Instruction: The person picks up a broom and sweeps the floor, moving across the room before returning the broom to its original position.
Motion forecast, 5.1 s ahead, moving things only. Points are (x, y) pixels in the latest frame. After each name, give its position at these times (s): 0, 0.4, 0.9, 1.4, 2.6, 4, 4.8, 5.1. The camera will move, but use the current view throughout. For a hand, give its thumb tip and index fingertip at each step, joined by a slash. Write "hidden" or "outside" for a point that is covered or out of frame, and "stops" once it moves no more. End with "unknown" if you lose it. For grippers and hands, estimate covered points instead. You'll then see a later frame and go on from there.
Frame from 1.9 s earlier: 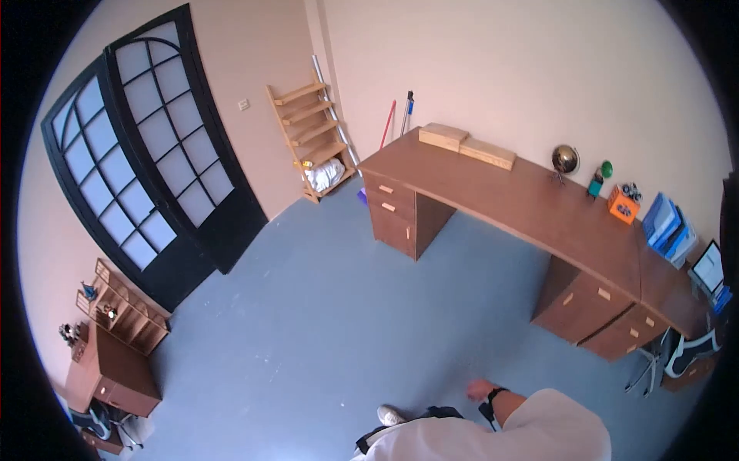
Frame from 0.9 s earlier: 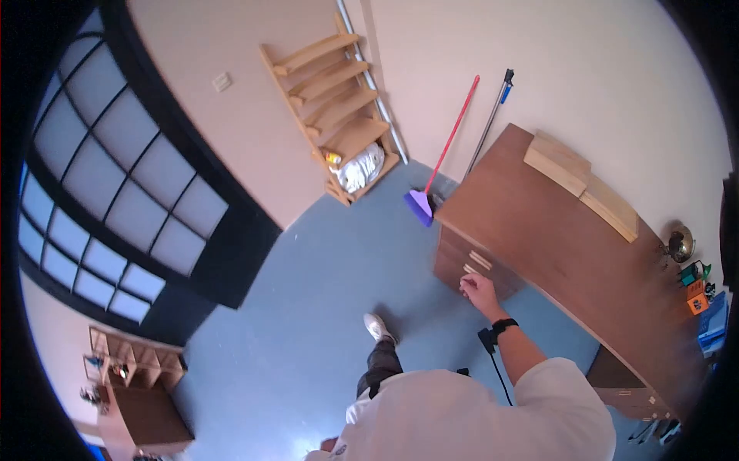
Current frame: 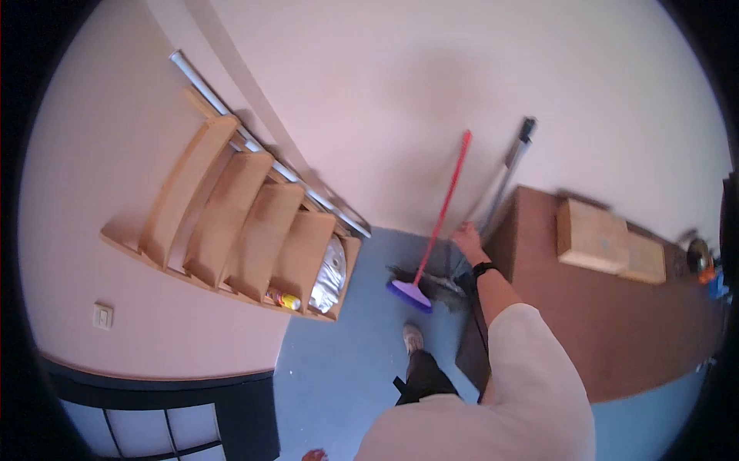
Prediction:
purple broom with red handle: (439, 225) (425, 231) (345, 363) outside outside hidden hidden hidden
left hand: (317, 451)/(320, 450) outside outside outside outside unknown
right hand: (451, 233)/(461, 222) (444, 164)/(443, 169) (305, 372)/(317, 367) outside outside unknown

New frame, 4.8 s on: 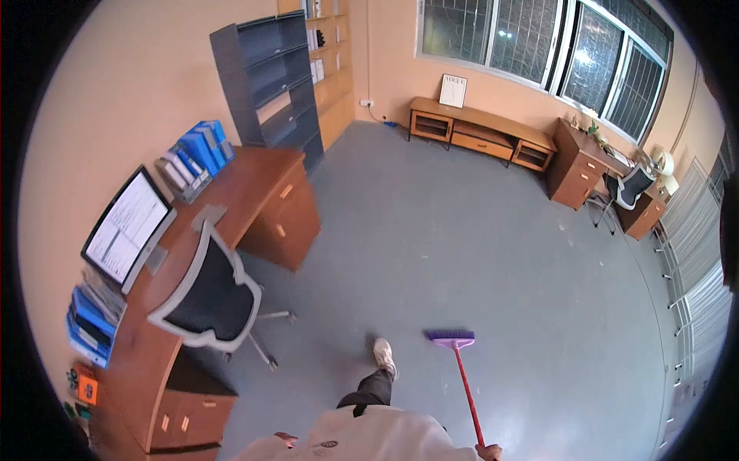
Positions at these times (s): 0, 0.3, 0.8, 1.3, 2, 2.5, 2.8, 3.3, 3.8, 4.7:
purple broom with red handle: (468, 390) (457, 317) (437, 245) (419, 168) (396, 131) (391, 105) (400, 107) (390, 123) (378, 103) (360, 114)
left hand: (295, 434)/(296, 436) (306, 352)/(306, 350) (331, 227)/(329, 232) (334, 222)/(334, 228) (325, 139)/(326, 140) (333, 130)/(336, 132) (333, 109)/(331, 112) (318, 128)/(317, 132) (319, 120)/(319, 122) (343, 155)/(343, 160)
right hand: (475, 448)/(482, 451) (476, 373)/(482, 381) (462, 280)/(467, 289) (446, 183)/(451, 188) (416, 137)/(419, 141) (407, 109)/(408, 111) (410, 113)/(412, 116) (402, 127)/(404, 130) (385, 110)/(386, 113) (372, 119)/(375, 120)

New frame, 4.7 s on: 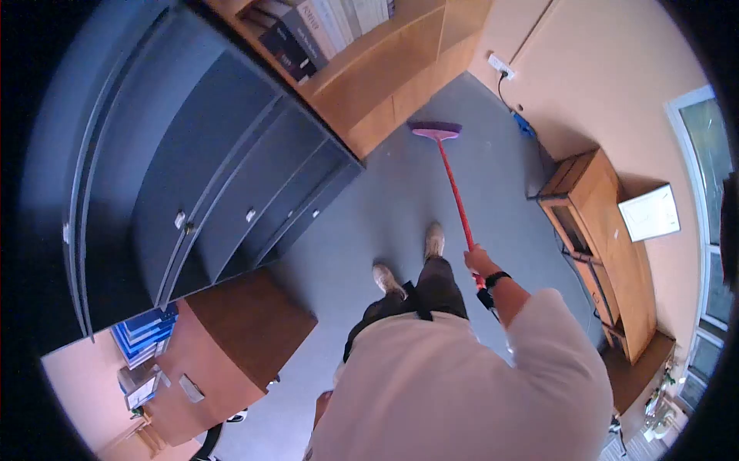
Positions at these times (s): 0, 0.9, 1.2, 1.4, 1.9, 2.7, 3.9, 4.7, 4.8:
purple broom with red handle: (455, 190) (504, 338) (502, 274) (522, 263) (497, 376) (551, 326) (522, 360) (431, 376) (429, 369)
left hand: (334, 394)/(334, 392) (344, 395)/(343, 392) (327, 418)/(323, 413) (324, 410)/(321, 404) (339, 400)/(337, 396) (349, 424)/(350, 424) (425, 435)/(421, 428) (351, 458)/(354, 456) (345, 454)/(347, 451)
right hand: (464, 255)/(469, 255) (511, 401)/(513, 407) (504, 329)/(503, 329) (519, 306)/(517, 302) (481, 423)/(478, 427) (541, 363)/(541, 360) (519, 412)/(519, 415) (462, 415)/(470, 416) (460, 409)/(468, 410)

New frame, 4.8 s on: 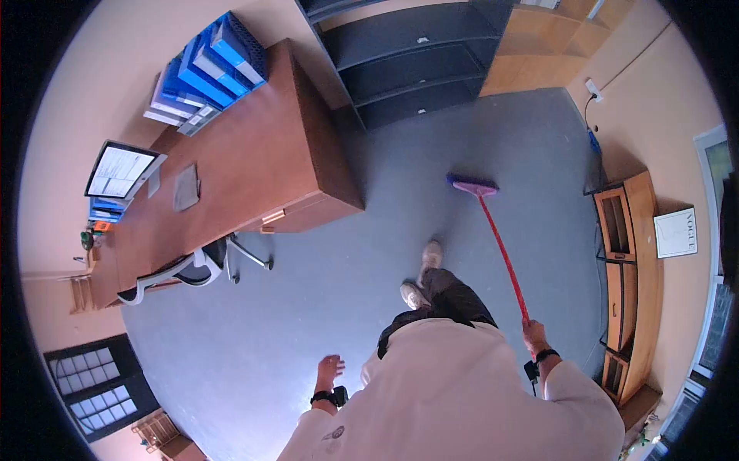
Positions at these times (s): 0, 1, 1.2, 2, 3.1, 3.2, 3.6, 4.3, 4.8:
purple broom with red handle: (505, 254) (472, 315) (489, 356) (474, 349) (512, 244) (513, 242) (540, 352) (540, 213) (568, 297)
left hand: (336, 357)/(338, 356) (290, 290)/(291, 292) (307, 266)/(310, 264) (344, 369)/(341, 365) (370, 297)/(364, 294) (366, 285)/(360, 281) (433, 253)/(428, 252) (435, 317)/(431, 315) (458, 318)/(450, 318)
right hand: (522, 317)/(525, 328) (495, 384)/(503, 387) (507, 418)/(509, 427) (494, 393)/(496, 392) (511, 289)/(509, 288) (518, 290)/(515, 289) (531, 416)/(529, 424) (555, 263)/(552, 263) (569, 360)/(566, 365)

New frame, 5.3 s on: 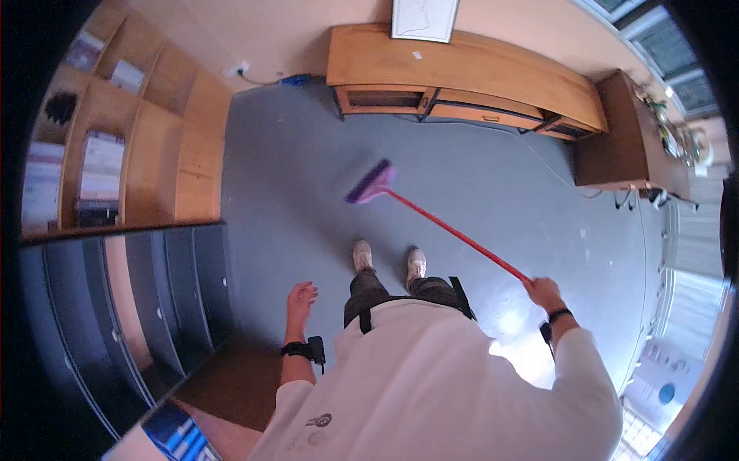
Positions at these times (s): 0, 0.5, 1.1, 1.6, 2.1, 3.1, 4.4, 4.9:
purple broom with red handle: (456, 233) (334, 180) (518, 280) (485, 186) (556, 185) (594, 197) (614, 191) (603, 239)
left hand: (310, 290)/(312, 286) (269, 318)/(269, 316) (330, 229)/(329, 231) (384, 296)/(383, 296) (440, 252)/(436, 254) (527, 235)/(521, 236) (557, 236)/(549, 237) (533, 268)/(526, 265)
right hand: (524, 281)/(533, 287) (383, 205)/(387, 207) (538, 347)/(538, 357) (509, 225)/(508, 226) (580, 226)/(578, 227) (606, 237)/(606, 241) (618, 226)/(615, 228) (602, 286)/(597, 293)

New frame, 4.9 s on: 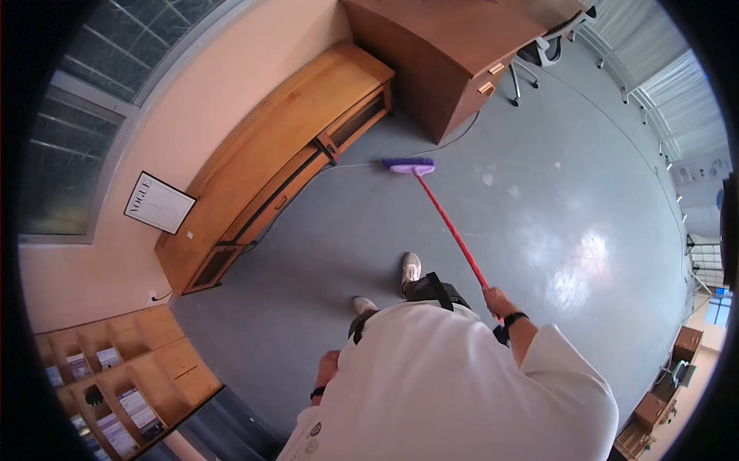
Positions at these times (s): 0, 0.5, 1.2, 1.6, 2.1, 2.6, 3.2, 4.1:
purple broom with red handle: (451, 228) (414, 257) (416, 224) (485, 260) (461, 265) (331, 305) (498, 340) (467, 318)
left hand: (343, 356)/(341, 353) (297, 354)/(300, 351) (326, 403)/(327, 401) (367, 392)/(368, 388) (383, 406)/(383, 404) (383, 450)/(384, 446) (341, 415)/(343, 411) (431, 435)/(427, 432)
right hand: (484, 290)/(487, 300) (472, 309)/(478, 309) (468, 256)/(470, 253) (523, 319)/(525, 320) (530, 293)/(537, 291) (378, 324)/(381, 319) (556, 372)/(570, 372) (524, 305)/(528, 299)

